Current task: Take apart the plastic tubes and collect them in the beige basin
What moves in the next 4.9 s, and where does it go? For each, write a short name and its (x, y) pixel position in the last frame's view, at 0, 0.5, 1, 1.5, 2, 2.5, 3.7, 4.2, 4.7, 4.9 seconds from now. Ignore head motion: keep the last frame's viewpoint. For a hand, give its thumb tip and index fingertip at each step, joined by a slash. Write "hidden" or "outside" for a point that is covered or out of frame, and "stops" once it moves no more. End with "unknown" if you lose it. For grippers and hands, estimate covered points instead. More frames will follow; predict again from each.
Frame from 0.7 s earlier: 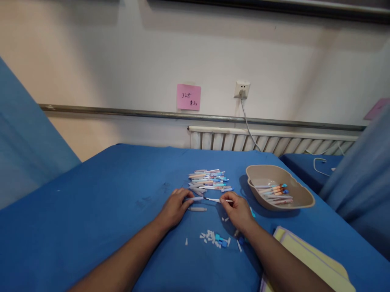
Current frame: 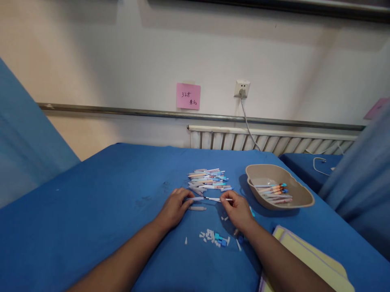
white pen refill with dark tip: (218, 200) (216, 204) (218, 201) (219, 199) (221, 196) (221, 195) (219, 197) (227, 188) (231, 187) (231, 187)
pale blue pen barrel: (195, 200) (203, 206) (202, 206) (202, 206) (201, 203) stops
left hand: (194, 200)/(196, 200) (202, 209)/(204, 205) (203, 209)/(204, 204) (202, 210)/(204, 205) (199, 206)/(202, 205) (195, 201)/(199, 198) (194, 184)/(197, 186) (205, 191)/(208, 190) (214, 189)/(215, 192) (211, 190)/(210, 193)
right hand: (223, 198)/(221, 202) (217, 203)/(215, 204) (215, 203)/(216, 211) (215, 199)/(217, 205) (229, 188)/(228, 197) (232, 186)/(229, 196) (228, 186)/(226, 197) (237, 181)/(233, 191) (240, 179)/(235, 188) (242, 180)/(236, 188)

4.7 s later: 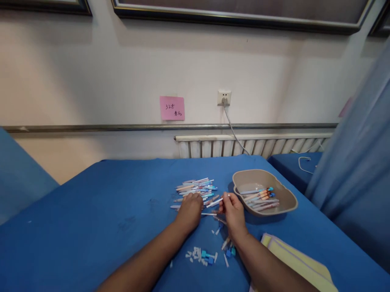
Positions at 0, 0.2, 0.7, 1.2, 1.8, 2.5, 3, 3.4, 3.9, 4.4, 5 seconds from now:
white pen refill with dark tip: (217, 201) (217, 202) (210, 210) (209, 211) (198, 215) (198, 226) (207, 214) (206, 213) (204, 214) (200, 218) (200, 219)
translucent grey pen barrel: (187, 226) (187, 226) (187, 226) (187, 226) (187, 226) (187, 226) (187, 226) (188, 230) (175, 212) stops
left hand: (202, 205)/(204, 207) (197, 206)/(198, 210) (195, 221)/(194, 219) (197, 224)/(196, 221) (188, 218)/(186, 211) (194, 224)/(190, 215) (187, 221)/(190, 221) (189, 231)/(189, 233) (182, 211)/(182, 210) stops
right hand: (225, 193)/(222, 202) (227, 193)/(222, 202) (220, 200)/(217, 208) (219, 201)/(216, 208) (207, 210)/(208, 217) (198, 226)/(198, 233) (207, 210)/(204, 215) (206, 212)/(204, 215) (204, 214)/(204, 218) (201, 219)/(202, 223) (200, 220)/(202, 225)

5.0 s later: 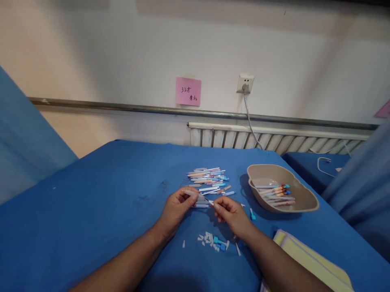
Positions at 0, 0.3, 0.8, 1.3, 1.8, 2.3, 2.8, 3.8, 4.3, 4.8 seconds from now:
white pen refill with dark tip: (213, 204) (211, 205) (216, 214) (216, 216) (219, 218) (215, 203) (207, 199) stops
translucent grey pen barrel: (192, 194) (194, 196) (205, 209) (205, 212) (207, 221) (207, 211) (202, 208) stops
orange patterned pen tube: (239, 232) (239, 232) (239, 232) (239, 232) (239, 232) (239, 232) (239, 232) (238, 232) (230, 225) (227, 219)
left hand: (198, 196)/(199, 195) (201, 200)/(200, 198) (212, 214)/(212, 210) (214, 217)/(213, 215) (216, 225)/(222, 219) (211, 210)/(216, 207) (207, 204)/(210, 199) stops
right hand: (214, 205)/(214, 209) (213, 206)/(212, 210) (223, 199)/(214, 200) (227, 198)/(216, 200) (234, 195)/(220, 197) (245, 185)/(229, 188) (234, 190)/(232, 194) (241, 227)/(237, 220) (241, 231)/(230, 222) (235, 225)/(229, 220)

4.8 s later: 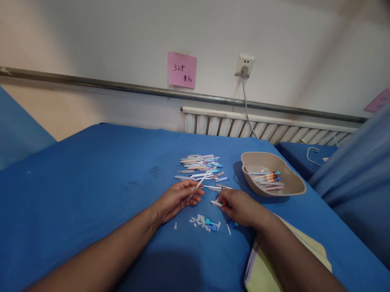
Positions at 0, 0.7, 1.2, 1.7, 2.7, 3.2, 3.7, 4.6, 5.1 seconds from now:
white pen refill with dark tip: (199, 183) (206, 187) (211, 194) (211, 194) (207, 198) hidden hidden hidden hidden
translucent grey pen barrel: (192, 194) (198, 194) (202, 200) (201, 200) (195, 199) (199, 196) (199, 192) stops
orange patterned pen tube: (218, 204) (223, 181) (230, 176) (226, 179) (217, 197) (217, 194) stops
left hand: (199, 188)/(201, 187) (202, 196)/(203, 192) (207, 203)/(207, 199) (207, 202)/(207, 199) (205, 201)/(206, 197) (202, 192)/(201, 195) (201, 189)/(200, 188) (201, 194)/(197, 192) (202, 195)/(200, 188)
right hand: (225, 209)/(219, 205) (223, 183)/(221, 170) (230, 176)/(234, 169) (228, 179)/(231, 171) (215, 200)/(213, 200) (215, 196)/(212, 196) stops

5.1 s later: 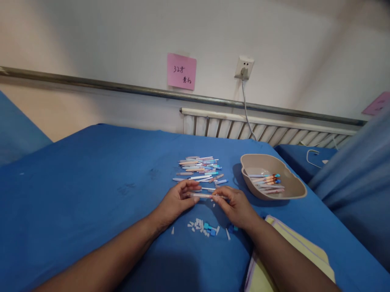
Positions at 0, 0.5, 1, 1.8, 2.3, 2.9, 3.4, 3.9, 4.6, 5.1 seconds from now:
orange patterned pen tube: (215, 196) (216, 197) (215, 195) (215, 184) (219, 185) (246, 179) (263, 175) (259, 174) hidden hidden
left hand: (201, 198)/(199, 191) (202, 202)/(199, 196) (201, 199)/(199, 194) (199, 193)/(196, 190) (204, 203)/(201, 203) (206, 202)/(203, 204) (206, 202)/(205, 200) (206, 205)/(204, 202) (175, 177)/(176, 177) (184, 180)/(183, 181)
right hand: (215, 198)/(212, 198) (215, 199)/(211, 199) (216, 197)/(215, 193) (227, 180)/(222, 182) (230, 178)/(227, 182) (213, 197)/(204, 195) (270, 173)/(266, 172) (270, 179)/(267, 179) (220, 189)/(216, 189) (218, 193)/(213, 193)

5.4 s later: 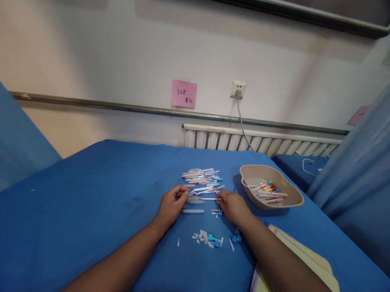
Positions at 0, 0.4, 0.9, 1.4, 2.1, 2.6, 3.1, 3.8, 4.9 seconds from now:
white pen refill with dark tip: (209, 199) (209, 201) (211, 198) (215, 188) (224, 188) (221, 194) stops
left hand: (190, 192)/(189, 193) (178, 183)/(178, 185) (183, 187)/(182, 188) (185, 190)/(186, 189) (192, 201)/(195, 190) (192, 199)/(195, 189) (190, 201)/(195, 192) (188, 200)/(193, 192) (183, 198)/(186, 193)
right hand: (219, 200)/(216, 200) (220, 202)/(218, 203) (222, 205)/(219, 205) (223, 189)/(224, 196) (228, 183)/(228, 188) (223, 189)/(223, 192) (217, 196)/(216, 199) stops

